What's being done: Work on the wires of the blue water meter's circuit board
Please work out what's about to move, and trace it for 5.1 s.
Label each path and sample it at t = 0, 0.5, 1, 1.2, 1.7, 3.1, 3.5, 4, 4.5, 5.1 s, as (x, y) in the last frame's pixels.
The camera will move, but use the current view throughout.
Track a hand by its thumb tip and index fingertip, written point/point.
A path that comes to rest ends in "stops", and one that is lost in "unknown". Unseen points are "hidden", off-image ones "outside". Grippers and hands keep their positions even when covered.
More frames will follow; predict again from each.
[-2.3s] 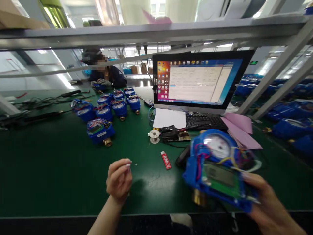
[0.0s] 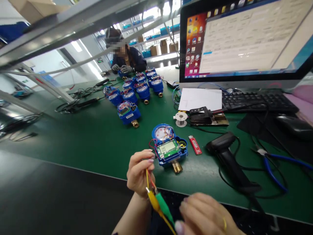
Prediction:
blue water meter with exposed circuit board: (168, 146) (165, 143) (166, 143) (164, 144) (160, 148) (166, 152) (161, 148) stops
test lead with yellow and green clips: (156, 200) (145, 198) (151, 193) (153, 192) (150, 188) (150, 195) (159, 186) (160, 184) stops
left hand: (154, 163)/(153, 162) (143, 162)/(143, 158) (151, 161)/(146, 160) (150, 159)/(147, 158) (144, 156)/(144, 158) (139, 161)/(139, 160) (152, 158)/(154, 163) (152, 161)/(155, 159) (154, 161)/(156, 159) (159, 163)/(156, 163)

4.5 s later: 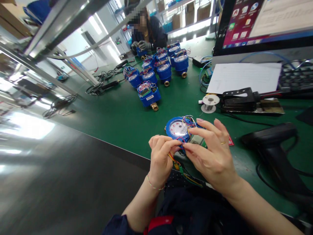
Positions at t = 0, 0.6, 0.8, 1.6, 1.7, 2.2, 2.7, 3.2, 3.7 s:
blue water meter with exposed circuit board: (185, 134) (184, 133) (184, 133) (192, 138) stops
test lead with yellow and green clips: (178, 166) (179, 166) (179, 166) (183, 182) (183, 186) (191, 195) (193, 185) (190, 171) (189, 162)
left hand: (178, 145)/(181, 144) (185, 148)/(181, 148) (184, 148)/(179, 148) (175, 157)/(176, 167) (179, 158)/(180, 167) (187, 177)/(194, 175) (193, 163)/(195, 162) (192, 156)/(195, 156) (188, 150)/(191, 152)
right hand: (188, 145)/(183, 147) (186, 142)/(183, 147) (186, 142)/(183, 146) (191, 185)/(194, 179) (184, 195)/(189, 190) (192, 194)/(191, 208) (193, 187)/(191, 191) (199, 186)/(193, 183) (201, 183)/(196, 184)

